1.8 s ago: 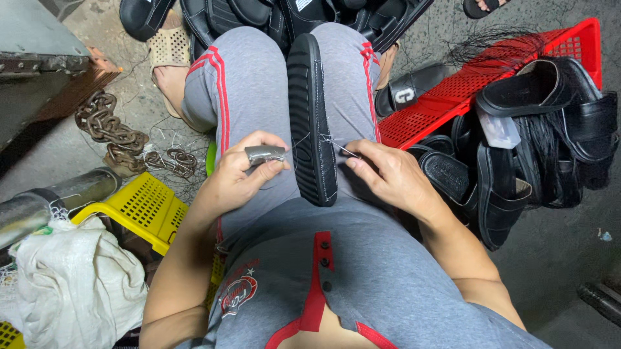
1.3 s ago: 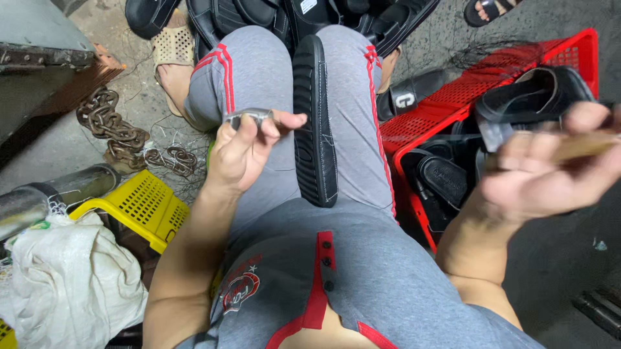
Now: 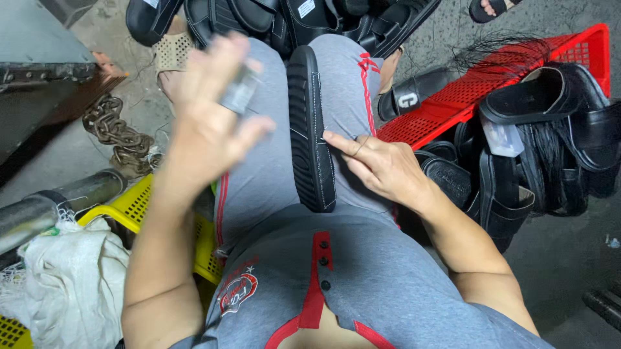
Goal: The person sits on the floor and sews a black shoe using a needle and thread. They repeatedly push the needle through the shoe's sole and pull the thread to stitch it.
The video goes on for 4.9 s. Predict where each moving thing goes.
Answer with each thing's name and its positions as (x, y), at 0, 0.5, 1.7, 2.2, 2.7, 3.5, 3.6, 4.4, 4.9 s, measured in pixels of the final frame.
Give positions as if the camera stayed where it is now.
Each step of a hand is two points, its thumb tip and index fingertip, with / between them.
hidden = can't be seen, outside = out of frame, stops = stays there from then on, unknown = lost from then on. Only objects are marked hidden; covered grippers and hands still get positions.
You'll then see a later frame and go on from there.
wooden-handled sewing awl: (357, 150) (356, 145) (334, 140) (350, 138) (409, 124) (354, 175) (460, 179) (348, 138) (360, 143)
thin sewing thread: (299, 133) hidden (293, 136) (305, 142) (330, 138) (333, 154) (372, 144) (311, 98) hidden
left hand: (270, 118)/(239, 49) (315, 168)/(302, 77) (287, 169)/(296, 152) (299, 140)/(288, 145) (285, 131)/(258, 152) (313, 166)/(285, 173) (293, 165)/(261, 174) outside (253, 54)/(229, 21)
right hand: (348, 158)/(329, 136) (348, 154)/(327, 132) (333, 151)/(313, 143) (350, 149)/(322, 135) (405, 143)/(407, 107) (368, 173)/(356, 172) (454, 193)/(460, 169) (327, 148)/(331, 150) (353, 151)/(333, 126)

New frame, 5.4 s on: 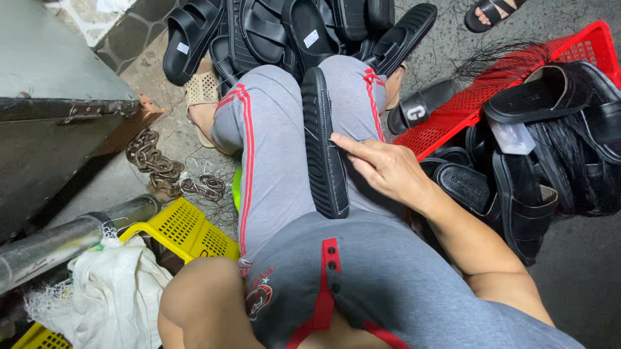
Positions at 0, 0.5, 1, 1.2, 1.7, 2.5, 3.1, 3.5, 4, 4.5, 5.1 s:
black sandal with ribbed sole: (324, 143) (324, 147) (325, 140) (325, 139) (317, 136) (316, 157) (319, 156) (317, 154) (319, 148) stops
wooden-handled sewing awl: (361, 150) (357, 150) (343, 133) (341, 135) (343, 169) (341, 173) (342, 167) (330, 160) (337, 162) (337, 154) (390, 167)
thin sewing thread: hidden hidden hidden hidden (266, 214) (304, 167) (305, 168) (306, 169) (308, 170) (313, 158) (342, 157)
left hand: (302, 143)/(282, 82) (327, 175)/(309, 94) (326, 161)/(306, 81) (324, 164)/(304, 84) (347, 204)/(312, 179) (255, 207)/(235, 215) (318, 184)/(296, 115) (318, 179)/(294, 115) (303, 185)/(306, 175) (303, 166)/(297, 170) (291, 163)/(284, 170)
right hand: (354, 157)/(332, 137) (356, 161)/(330, 143) (338, 146)/(323, 132) (334, 145)/(322, 130) (332, 174)/(321, 163) (330, 177)/(316, 169) (342, 177)/(321, 160) (323, 166)/(316, 162) (335, 169)/(323, 163) (335, 164)/(321, 156) (397, 178)/(374, 162)

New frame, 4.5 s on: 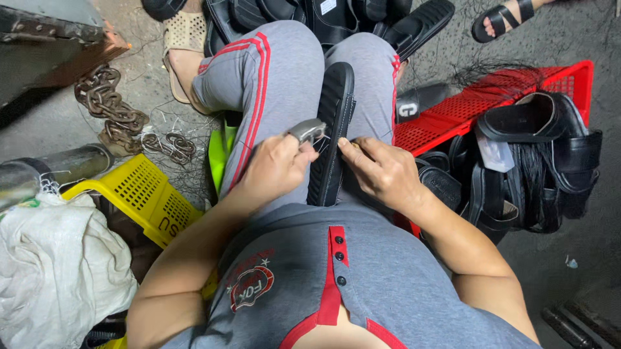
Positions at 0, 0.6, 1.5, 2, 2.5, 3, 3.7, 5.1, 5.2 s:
wooden-handled sewing awl: (357, 145) (409, 170) (365, 169) (406, 161) (366, 140) (371, 149) (375, 147) (375, 145) (405, 148)
thin sewing thread: (320, 142) (356, 148) (343, 150) (354, 154) (345, 111) (315, 128) hidden (326, 132) (360, 137)
left hand: (312, 150)/(304, 153) (300, 145)/(291, 151) (313, 156)/(285, 162) (314, 120)/(325, 136) outside/(346, 8) (300, 86)/(271, 51) (332, 162)/(337, 68) (321, 130)/(311, 133) (321, 129)/(308, 137)
right hand: (351, 156)/(339, 145) (413, 182)/(393, 162) (368, 176)/(356, 161) (402, 171)/(404, 143) (341, 151)/(346, 153) (365, 158)/(349, 135) (367, 160)/(347, 132) (375, 153)/(352, 134) (400, 160)/(377, 136)

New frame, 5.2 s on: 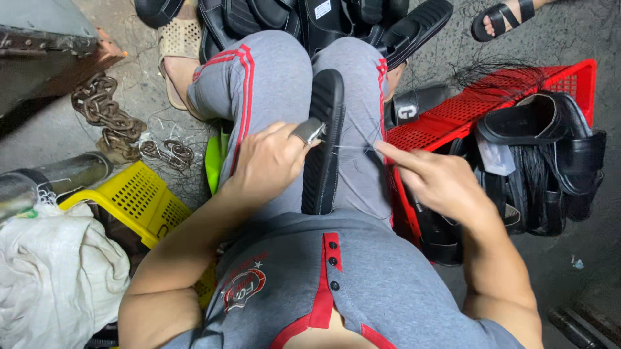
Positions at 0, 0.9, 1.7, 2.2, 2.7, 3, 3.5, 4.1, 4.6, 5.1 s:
wooden-handled sewing awl: (398, 157) (381, 167) (571, 215) (352, 174) (381, 120) (361, 151) (362, 148) (350, 136) (344, 143) (349, 141)
thin sewing thread: (351, 146) (348, 158) (395, 165) (327, 144) hidden hidden hidden (309, 127) (306, 150) (308, 150)
left hand: (311, 140)/(299, 147) (327, 167)/(305, 174) (292, 174)/(255, 182) (314, 52)/(326, 92) outside/(263, 20) (308, 129)/(293, 58) (322, 164)/(326, 71) (326, 159)/(324, 70) (302, 162)/(309, 159) (292, 163)/(297, 168)
right hand: (393, 170)/(369, 146) (378, 171)/(373, 157) (554, 217)/(546, 199) (335, 176)/(335, 176) (374, 132)/(371, 113) (355, 160)/(340, 137) (360, 158)/(340, 135) (345, 145)/(333, 127) (340, 151)/(324, 137) (342, 151)/(329, 138)

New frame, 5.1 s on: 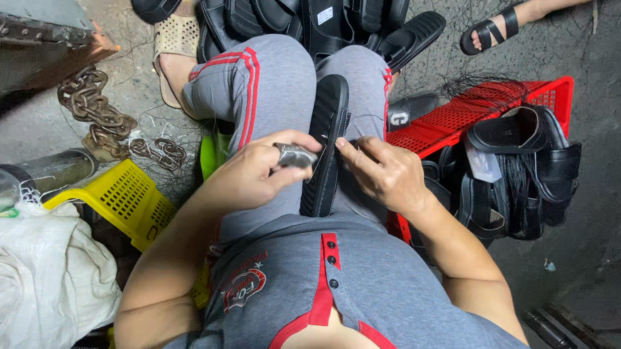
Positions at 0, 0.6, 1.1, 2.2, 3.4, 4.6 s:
wooden-handled sewing awl: (358, 147) (361, 151) (415, 171) (379, 168) (367, 163) (369, 155)
thin sewing thread: (318, 155) (322, 143) (359, 150) (344, 167) (342, 142) (341, 150)
left hand: (303, 167)/(307, 172) (317, 141)/(315, 141) (316, 136)/(304, 146) (315, 172)/(296, 180) (334, 60)/(329, 87) (318, 154)/(320, 167)
right hand: (351, 157)/(338, 144) (357, 157)/(341, 149) (413, 178)/(390, 152) (380, 173)/(374, 159) (345, 173)/(346, 173) (347, 161)/(347, 155)

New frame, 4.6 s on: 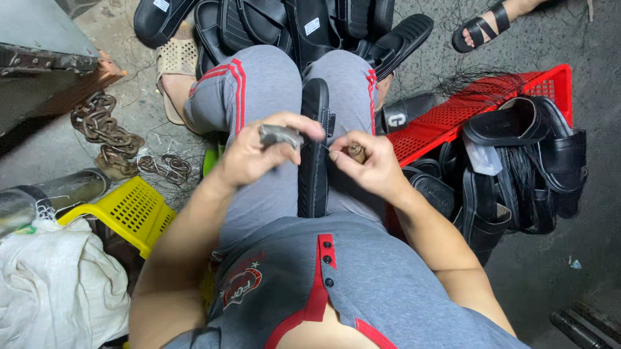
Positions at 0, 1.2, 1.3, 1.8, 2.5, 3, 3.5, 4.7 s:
wooden-handled sewing awl: (355, 151) (355, 147) (354, 147) (354, 141) (338, 140) (342, 138) (349, 165) (420, 149)
thin sewing thread: (325, 147) hidden hidden hidden (304, 148) (304, 136) (324, 156) (338, 179)
left hand: (296, 148)/(302, 162) (312, 169)/(313, 81) (312, 169)/(314, 81) (323, 166)/(306, 104) (300, 159)/(305, 158) (302, 138)/(294, 141) (291, 113)/(265, 135) (286, 163)/(291, 149)
right hand: (335, 158)/(334, 153) (351, 159)/(330, 135) (352, 159)/(331, 135) (349, 152)/(330, 132) (332, 146)/(320, 137) (341, 148)/(323, 134) (357, 173)/(340, 157) (428, 152)/(404, 122)

